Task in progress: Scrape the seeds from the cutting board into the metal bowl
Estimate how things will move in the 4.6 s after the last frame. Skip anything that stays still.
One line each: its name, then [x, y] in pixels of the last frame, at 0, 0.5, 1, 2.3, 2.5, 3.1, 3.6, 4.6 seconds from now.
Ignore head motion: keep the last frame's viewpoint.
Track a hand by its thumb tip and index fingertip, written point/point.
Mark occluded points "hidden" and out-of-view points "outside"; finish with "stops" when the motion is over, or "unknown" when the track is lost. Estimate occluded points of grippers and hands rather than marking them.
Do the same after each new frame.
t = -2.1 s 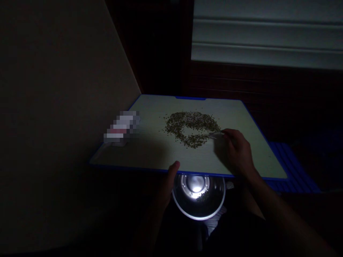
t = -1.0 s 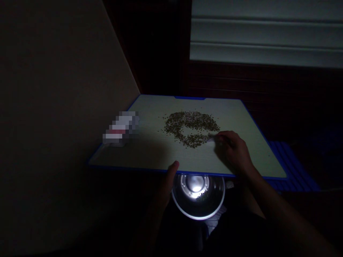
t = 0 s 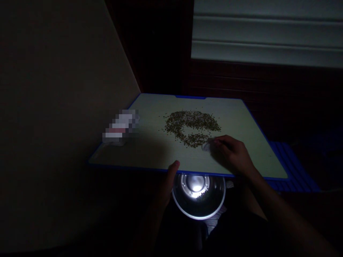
clear plastic scraper: [208, 145] [204, 152] [200, 159] [204, 143] [204, 143] [204, 146] [202, 149] [200, 162]
left hand: [176, 160]/[177, 160] [176, 161]/[178, 160] [176, 160]/[175, 158] [176, 160]/[177, 160] [176, 160]/[171, 156] [176, 160]/[175, 159] [176, 160]/[177, 159] [176, 160]/[178, 160]
right hand: [218, 143]/[213, 142] [212, 151]/[209, 152] [206, 158]/[201, 155] [213, 145]/[207, 142] [212, 146]/[206, 143] [213, 146]/[207, 145] [212, 149]/[206, 148] [206, 160]/[203, 160]

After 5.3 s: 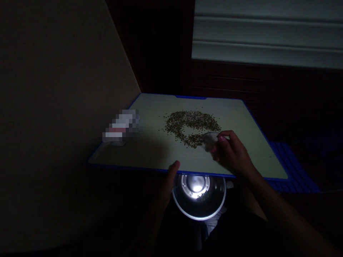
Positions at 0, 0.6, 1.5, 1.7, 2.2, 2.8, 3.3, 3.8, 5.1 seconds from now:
clear plastic scraper: [211, 138] [213, 137] [212, 140] [211, 141] [207, 145] [202, 152] [199, 159] [198, 163] [209, 142]
right hand: [219, 140]/[216, 138] [222, 138]/[220, 136] [221, 141]/[218, 140] [220, 141]/[217, 140] [215, 146]/[212, 145] [210, 153]/[208, 155] [205, 160]/[203, 159] [206, 164]/[200, 159] [218, 144]/[213, 141]

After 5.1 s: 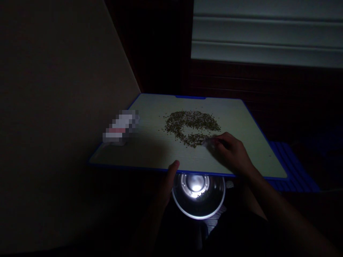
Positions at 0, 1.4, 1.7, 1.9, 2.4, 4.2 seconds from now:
clear plastic scraper: [208, 142] [206, 145] [204, 147] [203, 148] [201, 157] [209, 142]
right hand: [217, 143]/[212, 141] [214, 145]/[210, 144] [213, 147]/[208, 147] [212, 148]/[208, 149] [208, 158]/[205, 158] [215, 142]/[213, 141]

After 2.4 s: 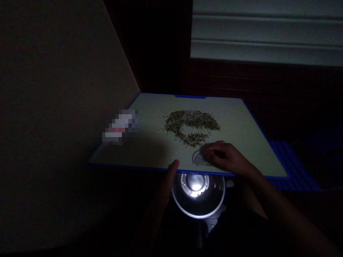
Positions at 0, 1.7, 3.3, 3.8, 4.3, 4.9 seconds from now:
clear plastic scraper: [200, 156] [209, 141] [204, 148] [202, 155] [202, 162] [210, 138]
right hand: [207, 157]/[205, 158] [215, 142]/[213, 140] [212, 148]/[209, 150] [210, 152]/[211, 158] [208, 160]/[211, 164] [216, 141]/[216, 142]

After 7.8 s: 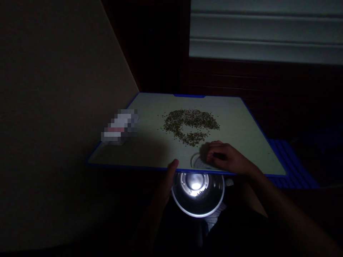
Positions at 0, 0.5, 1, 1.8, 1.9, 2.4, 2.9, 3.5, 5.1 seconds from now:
clear plastic scraper: [199, 161] [204, 140] [203, 144] [202, 146] [201, 148] [200, 153] [200, 159] [200, 163] [203, 140]
right hand: [207, 160]/[211, 164] [213, 143]/[208, 139] [212, 146]/[206, 143] [211, 148]/[206, 147] [210, 148]/[205, 147] [207, 153]/[209, 158] [207, 160]/[210, 163] [208, 162]/[211, 166] [212, 143]/[206, 140]

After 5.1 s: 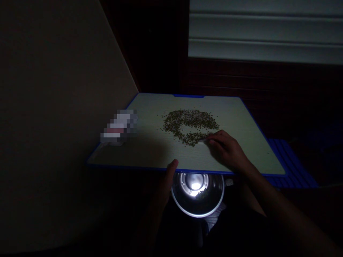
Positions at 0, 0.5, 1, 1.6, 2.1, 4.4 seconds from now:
clear plastic scraper: [203, 140] [205, 139] [205, 139] [202, 145] [200, 152] [202, 141]
right hand: [212, 142]/[205, 140] [212, 142]/[208, 141] [213, 142]/[209, 141] [211, 146]/[205, 145] [206, 154]/[202, 152] [212, 144]/[207, 140]

